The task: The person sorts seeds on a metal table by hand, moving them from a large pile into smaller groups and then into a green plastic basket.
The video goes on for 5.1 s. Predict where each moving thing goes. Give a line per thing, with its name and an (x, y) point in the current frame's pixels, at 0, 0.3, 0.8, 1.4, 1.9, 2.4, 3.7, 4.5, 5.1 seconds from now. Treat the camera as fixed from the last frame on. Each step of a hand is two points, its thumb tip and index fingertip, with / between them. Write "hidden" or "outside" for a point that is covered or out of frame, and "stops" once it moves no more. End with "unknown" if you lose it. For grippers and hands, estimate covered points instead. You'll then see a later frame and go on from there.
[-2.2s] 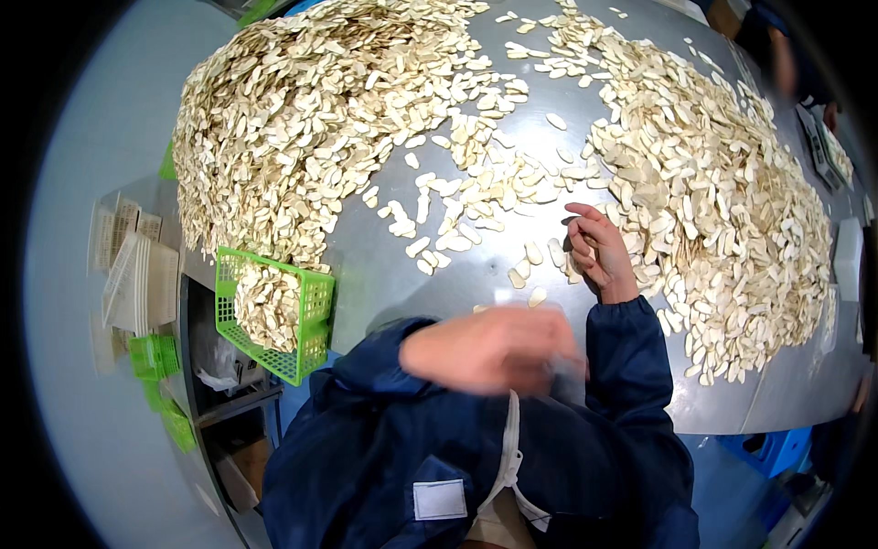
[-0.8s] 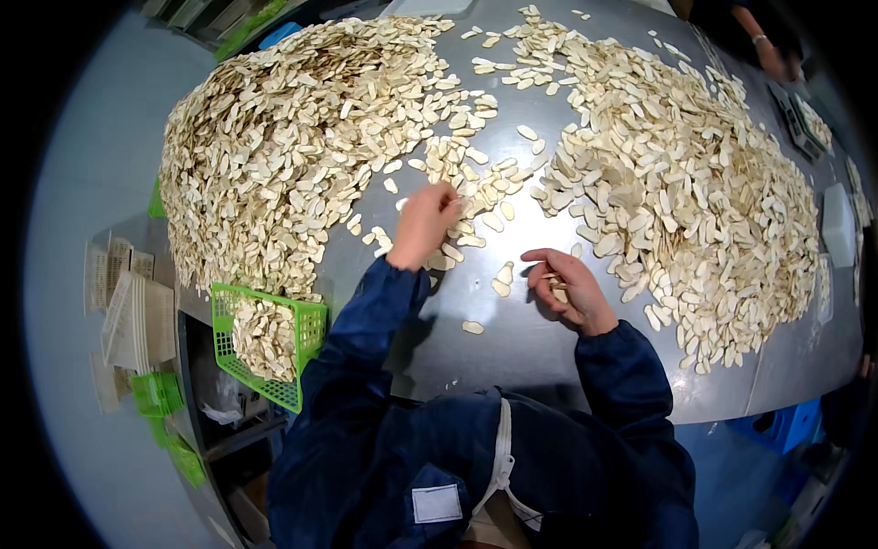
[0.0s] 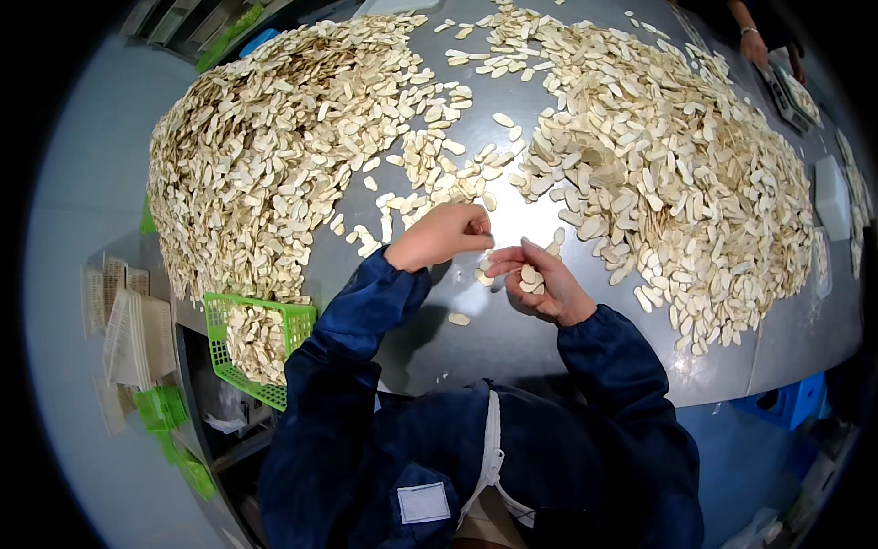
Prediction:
handful of pale seed slices: (531, 280) (484, 362) (574, 244) (520, 283) (525, 283) (513, 299) (527, 291) (549, 276) (441, 295)
left hand: (488, 243)/(480, 237) (447, 323)/(449, 322) (442, 261)/(446, 248) (429, 231)/(428, 205) (435, 242)/(439, 226) (438, 220)/(443, 208) (426, 269)/(418, 249) (351, 233)/(347, 220) (425, 263)/(438, 254)
right hand: (519, 244)/(492, 262) (457, 347)/(441, 351) (565, 215)/(548, 202) (510, 262)/(499, 242) (517, 259)/(507, 237) (496, 279)/(479, 269) (510, 269)/(494, 264) (538, 248)/(523, 236) (450, 251)/(445, 245)

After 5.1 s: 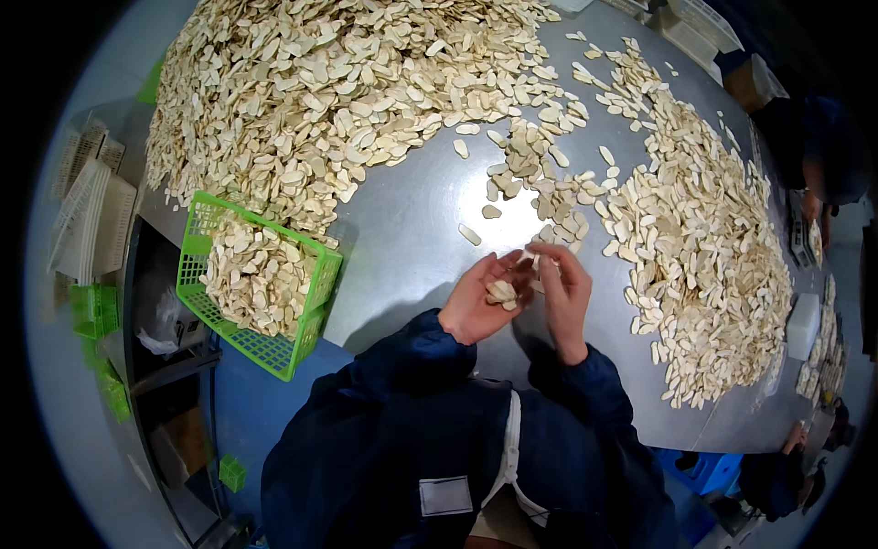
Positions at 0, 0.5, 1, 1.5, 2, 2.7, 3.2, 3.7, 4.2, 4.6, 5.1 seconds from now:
handful of pale seed slices: (501, 292) (471, 245) (441, 199) (449, 198) (451, 202) (482, 223) (467, 219) (472, 209) (437, 205) (429, 206) (412, 219)
cluster of pale seed slices: hidden hidden hidden hidden hidden hidden hidden hidden (464, 104) (469, 157) (481, 193)
left hand: (494, 255)/(513, 252) (426, 162)/(428, 168) (426, 166)/(430, 171) (439, 165)/(442, 170) (449, 168)/(456, 169) (491, 193)/(501, 210) (474, 181)/(482, 195) (465, 177)/(487, 170) (434, 183)/(436, 173) (424, 181)/(425, 175) (396, 192)/(393, 189)
right hand: (543, 258)/(537, 250) (596, 229)/(599, 218) (470, 235)/(473, 214) (591, 174)/(607, 158) (553, 170)/(552, 168) (542, 200)/(552, 182) (542, 167)/(552, 172) (541, 161)/(546, 159) (523, 138)/(509, 126) (513, 145)/(488, 142) (572, 212)/(566, 200)

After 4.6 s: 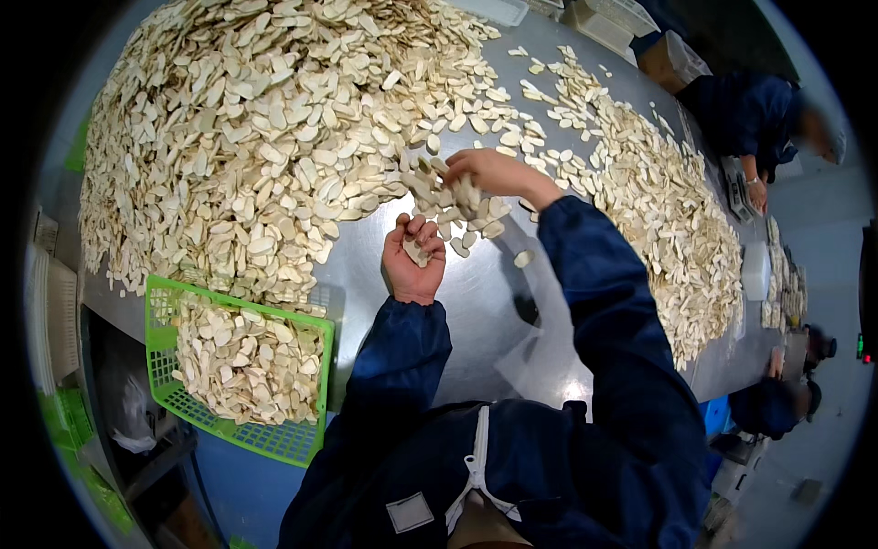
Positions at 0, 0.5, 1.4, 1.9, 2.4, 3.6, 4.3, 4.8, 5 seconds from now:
handful of pale seed slices: (416, 250) (403, 267) (403, 259) (423, 255) (419, 253) (393, 253) (397, 255) stops
cluster of pale seed slices: (450, 192) (481, 221) stops
left hand: (406, 224)/(407, 218) (380, 240)/(376, 238) (386, 233)/(383, 228) (407, 227)/(411, 212) (400, 224)/(409, 208) (374, 223)/(376, 212) (381, 224)/(383, 214) (388, 227)/(387, 215) (388, 229)/(388, 216)
right hand: (486, 173)/(459, 172) (554, 232)/(546, 222) (489, 230)/(494, 224) (490, 220)/(500, 220) (476, 215)/(476, 210) (488, 260)/(497, 252) (519, 283)/(517, 274) (597, 285)/(595, 271) (513, 306)/(517, 297)

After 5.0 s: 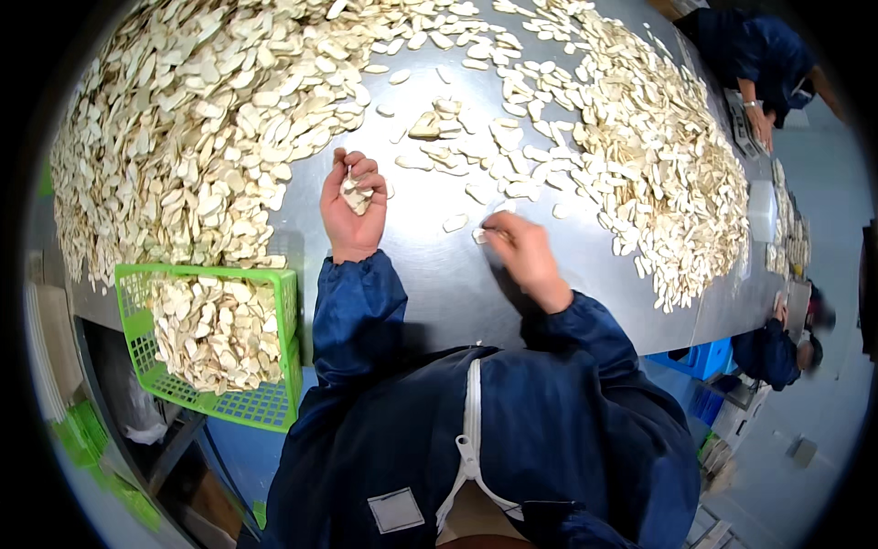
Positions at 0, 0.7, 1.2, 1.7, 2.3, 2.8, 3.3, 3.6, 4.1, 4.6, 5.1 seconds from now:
handful of pale seed slices: (357, 195) (356, 196) (355, 194) (404, 212) (434, 238) (411, 231) (434, 230) (422, 228) (423, 225) (418, 224) (413, 224)
left hand: (338, 166)/(335, 152) (335, 166)/(333, 154) (334, 165)/(332, 154) (392, 177)/(396, 166) (422, 202)/(431, 196) (405, 195)/(408, 186) (428, 193)/(453, 185) (415, 195)/(425, 191) (417, 193)/(428, 183) (412, 190)/(423, 180) (404, 194)/(415, 182)
right hand: (488, 234)/(493, 224) (519, 184)/(521, 186) (507, 194)/(512, 193) (604, 212)/(595, 222) (564, 189)/(559, 170) (489, 166)/(493, 150) (497, 159)/(495, 142) (469, 158)/(467, 147) (469, 146)/(476, 143) (491, 153)/(484, 148) (443, 173)/(440, 150)

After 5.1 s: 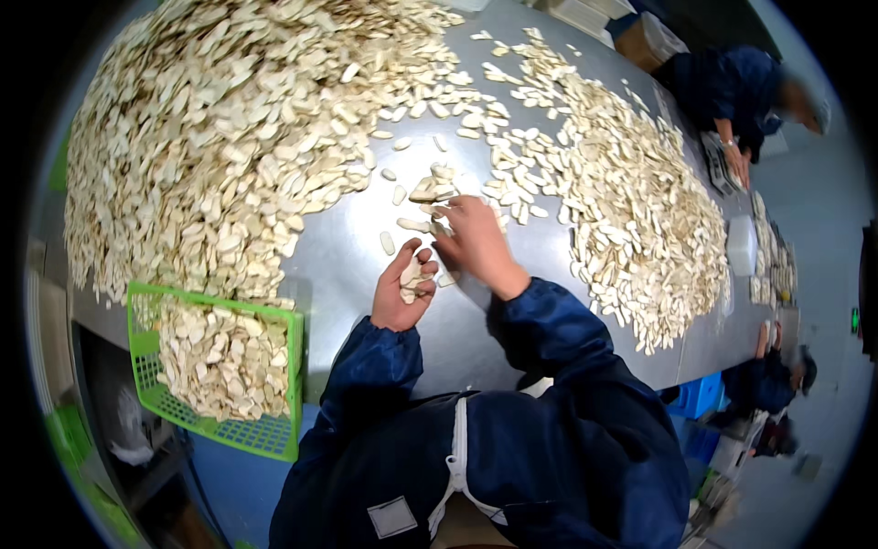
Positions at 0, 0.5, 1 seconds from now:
right hand: (439, 233)/(438, 212) (590, 208)/(592, 195) (573, 154)/(574, 142)

